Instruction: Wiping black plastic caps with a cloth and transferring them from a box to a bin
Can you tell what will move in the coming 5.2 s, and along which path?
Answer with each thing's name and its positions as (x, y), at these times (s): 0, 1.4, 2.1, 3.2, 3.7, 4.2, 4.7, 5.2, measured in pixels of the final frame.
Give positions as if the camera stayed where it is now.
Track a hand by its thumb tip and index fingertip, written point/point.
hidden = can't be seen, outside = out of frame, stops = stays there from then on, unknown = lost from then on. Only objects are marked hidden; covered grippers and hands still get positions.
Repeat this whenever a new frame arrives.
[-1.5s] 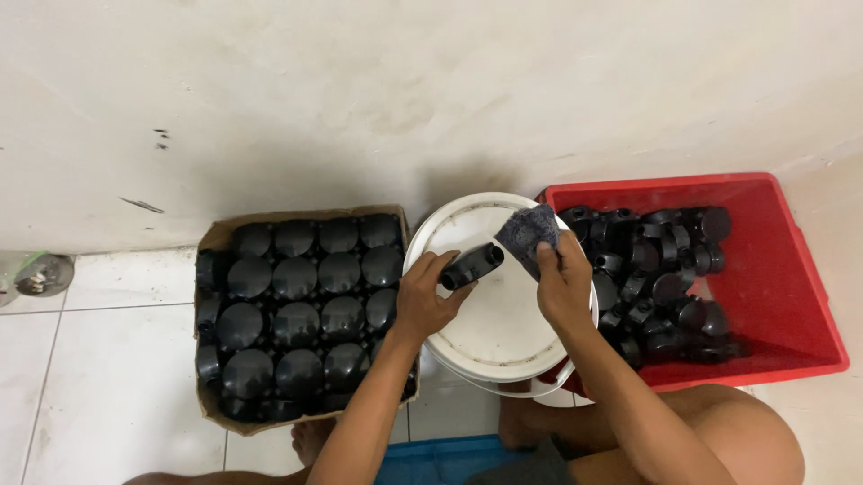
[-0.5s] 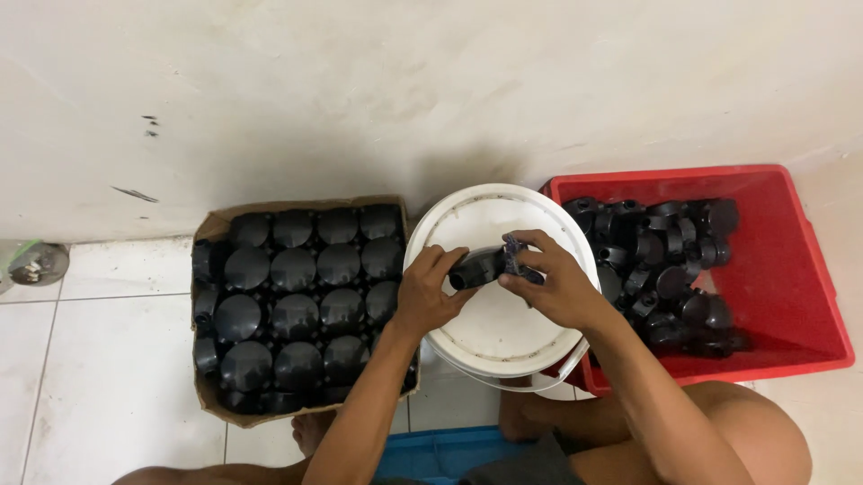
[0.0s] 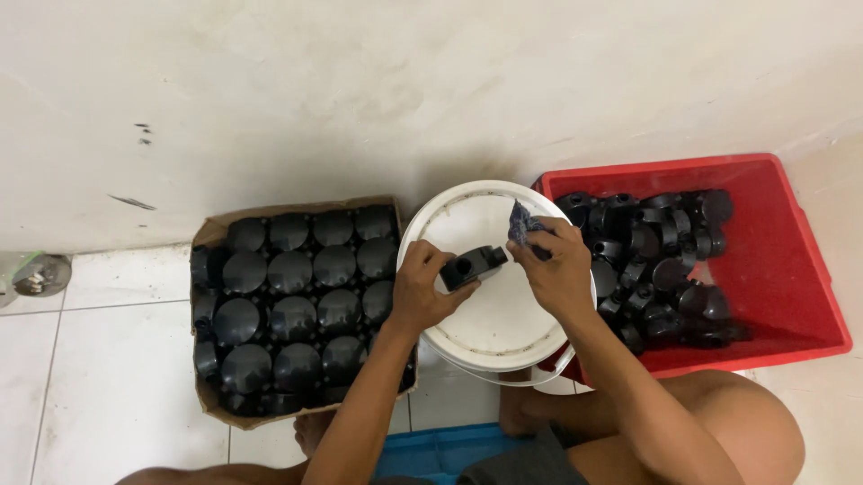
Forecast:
round black plastic cap: (471, 267) (451, 265) (459, 257) (465, 259) (462, 255) (432, 229) (332, 204) (346, 219)
dark blue patterned cloth: (525, 228) (469, 249) (459, 268) (491, 253) (518, 260) stops
left hand: (477, 279)/(455, 261) (466, 287)/(452, 230) (461, 286)/(451, 230) (475, 293)/(449, 232) (481, 286)/(452, 241) (422, 247)/(407, 219) (322, 224)/(299, 206) (334, 231)/(319, 228)
right hand: (511, 241)/(519, 251) (443, 306)/(455, 274) (434, 338)/(447, 296) (482, 283)/(493, 240) (491, 287)/(480, 260) (440, 253)/(460, 225) (349, 200)/(350, 187) (364, 207)/(366, 201)

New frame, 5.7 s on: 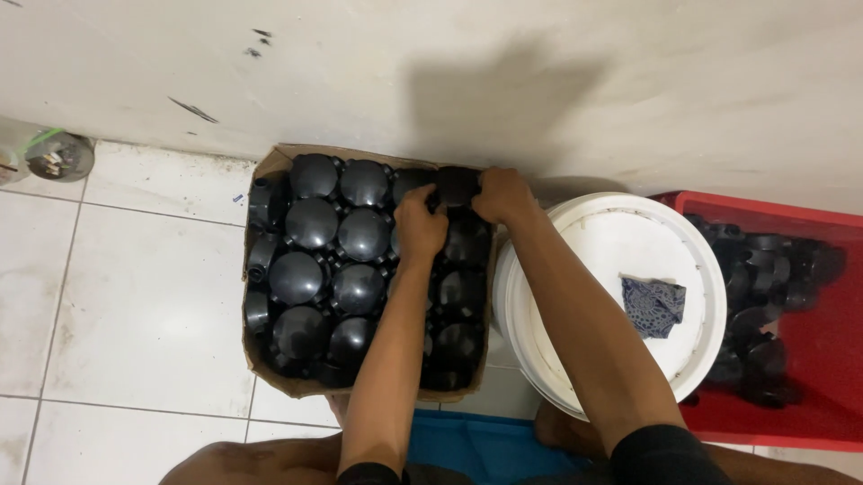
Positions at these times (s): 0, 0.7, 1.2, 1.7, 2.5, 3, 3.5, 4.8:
dark blue patterned cloth: (653, 306) (653, 306) (653, 306) (653, 306) (653, 306) (653, 306) (653, 306) (627, 306)
round black plastic cap: hidden hidden hidden hidden (693, 384) (684, 383) outside (634, 309)
left hand: (440, 202)/(430, 184) (436, 213)/(442, 194) (431, 220)/(434, 201) (665, 268)/(638, 294) (701, 372)/(694, 354) (678, 389)/(649, 369) (842, 391)/(841, 343) (617, 341)/(617, 259)
right hand: (480, 195)/(483, 190) (489, 194)/(491, 195) (583, 206)/(578, 195) (842, 296)/(834, 285) (721, 379)/(706, 367) (707, 374)/(701, 375) outside (652, 338)/(635, 321)

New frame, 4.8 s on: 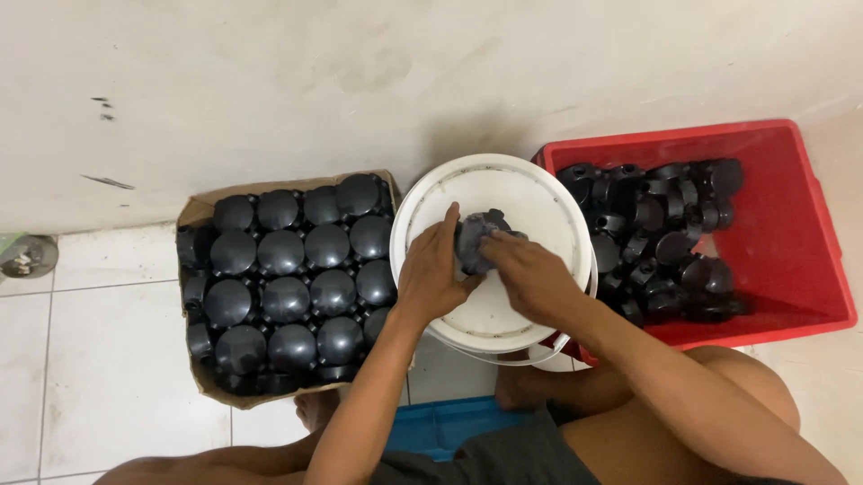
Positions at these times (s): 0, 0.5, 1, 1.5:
dark blue patterned cloth: (476, 242) (477, 231) (473, 225) (473, 233)
right hand: (499, 263)/(480, 252) (478, 264)/(486, 224) (478, 255)/(476, 220) (480, 241)/(468, 242)

